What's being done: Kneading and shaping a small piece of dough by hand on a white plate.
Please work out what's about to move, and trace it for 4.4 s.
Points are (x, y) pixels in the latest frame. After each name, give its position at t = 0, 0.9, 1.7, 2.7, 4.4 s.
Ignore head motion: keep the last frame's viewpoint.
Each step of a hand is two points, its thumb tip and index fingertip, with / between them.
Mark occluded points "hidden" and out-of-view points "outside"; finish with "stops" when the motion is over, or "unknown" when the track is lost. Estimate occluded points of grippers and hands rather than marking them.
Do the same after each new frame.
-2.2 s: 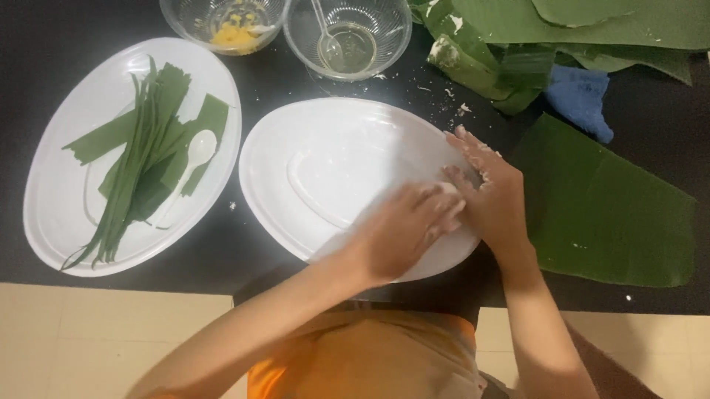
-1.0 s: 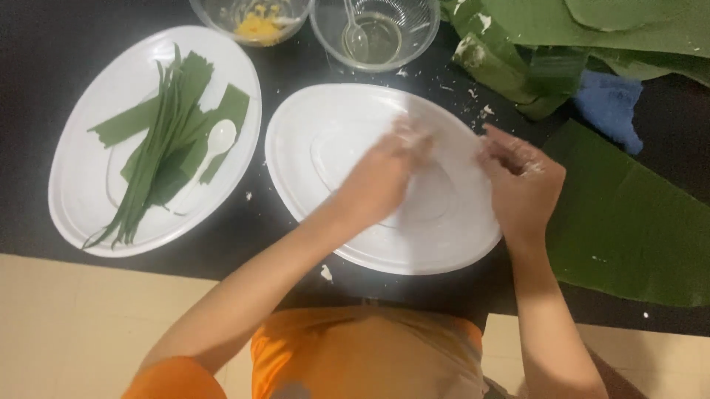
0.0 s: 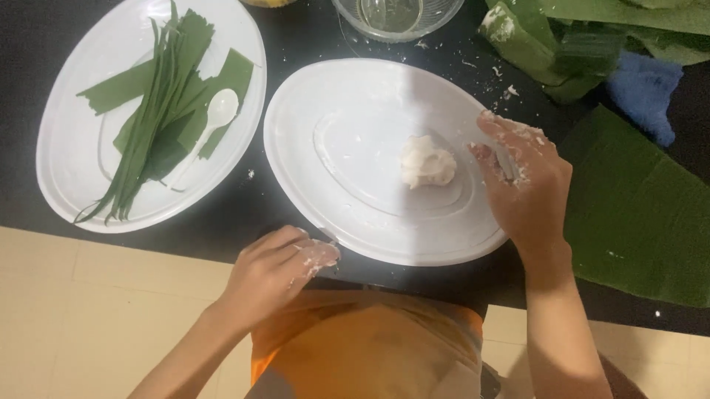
white dough lump: (427, 163) (454, 164) (371, 151) (396, 198) (377, 164)
white oval kneading plate: (389, 162) (397, 164) (395, 175) (395, 173) (392, 182)
left hand: (310, 251)/(329, 257) (458, 192)/(485, 152) (373, 154)/(371, 106) (403, 221)/(412, 222) (343, 114)/(397, 117)
right hand: (477, 147)/(483, 122) (515, 150)/(516, 135) (504, 156)/(514, 131) (509, 153)/(526, 123) (370, 207)/(382, 158)

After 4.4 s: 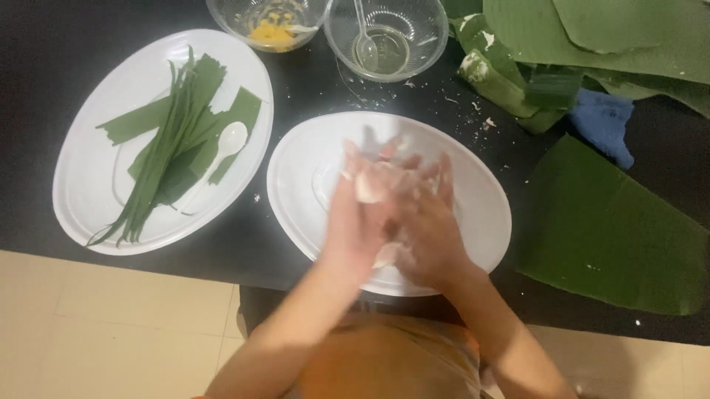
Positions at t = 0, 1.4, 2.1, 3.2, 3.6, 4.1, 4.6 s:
white dough lump: (375, 184) (404, 200) (409, 196) (412, 180) (441, 208) (426, 190) (451, 188)
left hand: (348, 142)/(392, 144) (395, 203)/(408, 195) (424, 217)/(432, 174) (421, 205)/(428, 175) (446, 210)/(451, 212) (426, 197)/(440, 176) (477, 205)/(465, 159)
right hand: (370, 223)/(379, 180) (393, 287)/(362, 229) (386, 288)/(358, 215) (397, 240)/(507, 116) (407, 203)/(525, 112) (407, 204)/(556, 100) (418, 187)/(508, 123)

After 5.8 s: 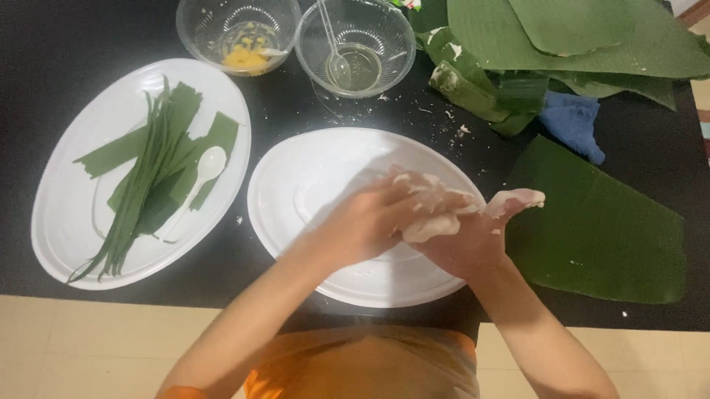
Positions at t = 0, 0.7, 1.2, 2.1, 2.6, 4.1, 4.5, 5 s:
white dough lump: (430, 226) (396, 200) (388, 195) (396, 175) (433, 193) (406, 201) (357, 184) (329, 200)
left hand: (423, 216)/(442, 207) (428, 212)/(409, 168) (422, 207)/(407, 166) (404, 192)/(389, 164) (425, 222)/(420, 173) (364, 186)/(372, 150) (335, 154)/(372, 141) (312, 145)/(333, 146)
right hand: (544, 194)/(407, 172) (419, 282)/(426, 120) (425, 296)/(446, 130) (450, 156)/(394, 158) (445, 159)/(420, 169) (416, 163)/(403, 192) (353, 257)/(358, 183) (372, 289)/(357, 231)

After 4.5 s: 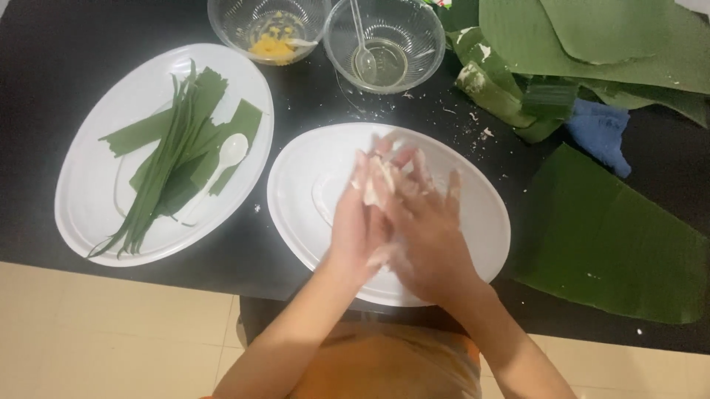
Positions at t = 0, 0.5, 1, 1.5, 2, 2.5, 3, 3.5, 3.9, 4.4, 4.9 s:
white dough lump: (378, 181) (350, 195) (359, 190) (370, 184) (383, 176) (383, 176) (383, 176) (383, 176) (383, 176) (390, 195) (386, 199)
left hand: (360, 149)/(396, 139) (337, 138)/(356, 142) (439, 220)/(419, 228) (394, 187)/(401, 164) (408, 218)/(422, 203) (409, 217)/(421, 199) (417, 210)/(435, 184) (397, 215)/(414, 197) (383, 227)/(392, 223) (370, 218)/(371, 198) (372, 205)/(371, 196)
right hand: (368, 254)/(379, 180) (386, 287)/(377, 229) (388, 300)/(387, 256) (417, 287)/(416, 242) (406, 304)/(414, 245) (406, 307)/(413, 250) (404, 305)/(412, 246) (410, 307)/(418, 254) (415, 321)/(413, 261) (383, 230)/(386, 162) (382, 223)/(387, 180)

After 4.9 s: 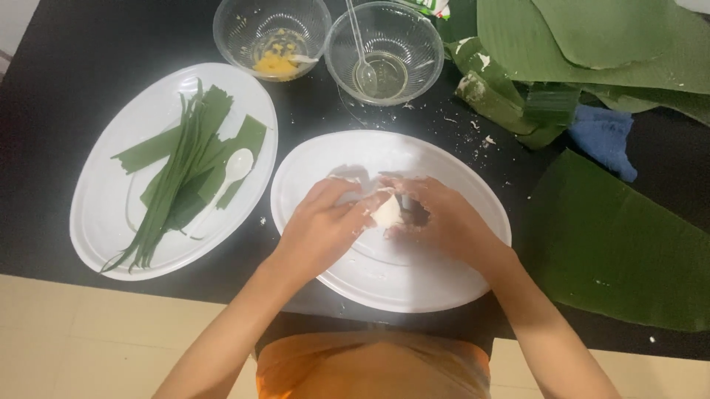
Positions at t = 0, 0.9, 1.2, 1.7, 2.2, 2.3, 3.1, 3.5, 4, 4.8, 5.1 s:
white dough lump: (385, 209) (388, 206) (386, 210) (397, 206) (407, 210) (420, 201) (426, 215) (364, 214) (358, 224) (428, 227) (432, 186)
white oval kneading plate: (390, 221) (390, 221) (390, 221) (390, 221) (390, 221) (390, 221) (390, 221) (390, 221) (384, 228) (388, 229) (389, 235)
left hand: (372, 215)/(371, 207) (364, 200)/(365, 172) (366, 185)/(356, 152) (435, 230)/(413, 157) (430, 205)/(422, 197) (432, 196)/(428, 185) (365, 191)/(386, 168) (367, 148)/(376, 163) (395, 258)/(404, 203) (441, 242)/(450, 229) (429, 195)/(436, 186)
right hand: (383, 232)/(388, 189) (387, 227)/(389, 187) (389, 227)/(389, 192) (408, 216)/(400, 190) (463, 163)/(390, 189) (454, 160)/(395, 184) (489, 173)/(427, 194) (416, 239)/(384, 213) (460, 199)/(444, 181) (467, 180)/(461, 167) (474, 190)/(469, 170)

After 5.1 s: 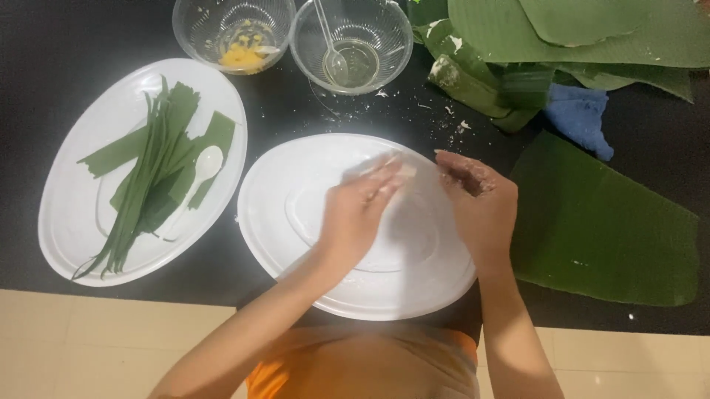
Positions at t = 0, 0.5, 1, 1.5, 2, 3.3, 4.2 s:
white dough lump: (397, 174) (428, 222) (359, 193) (336, 208) (338, 212) (374, 231) (363, 206)
left hand: (397, 183)/(405, 173) (434, 221)/(443, 210) (337, 153)/(374, 144) (313, 170)/(352, 169) (362, 226)/(359, 190) (411, 235)/(406, 214) (397, 223)/(384, 177)
right hand: (444, 176)/(438, 156) (450, 176)/(447, 153) (442, 179)/(440, 152) (403, 197)/(404, 188) (380, 235)/(387, 201) (396, 220)/(402, 193) (430, 171)/(411, 167)

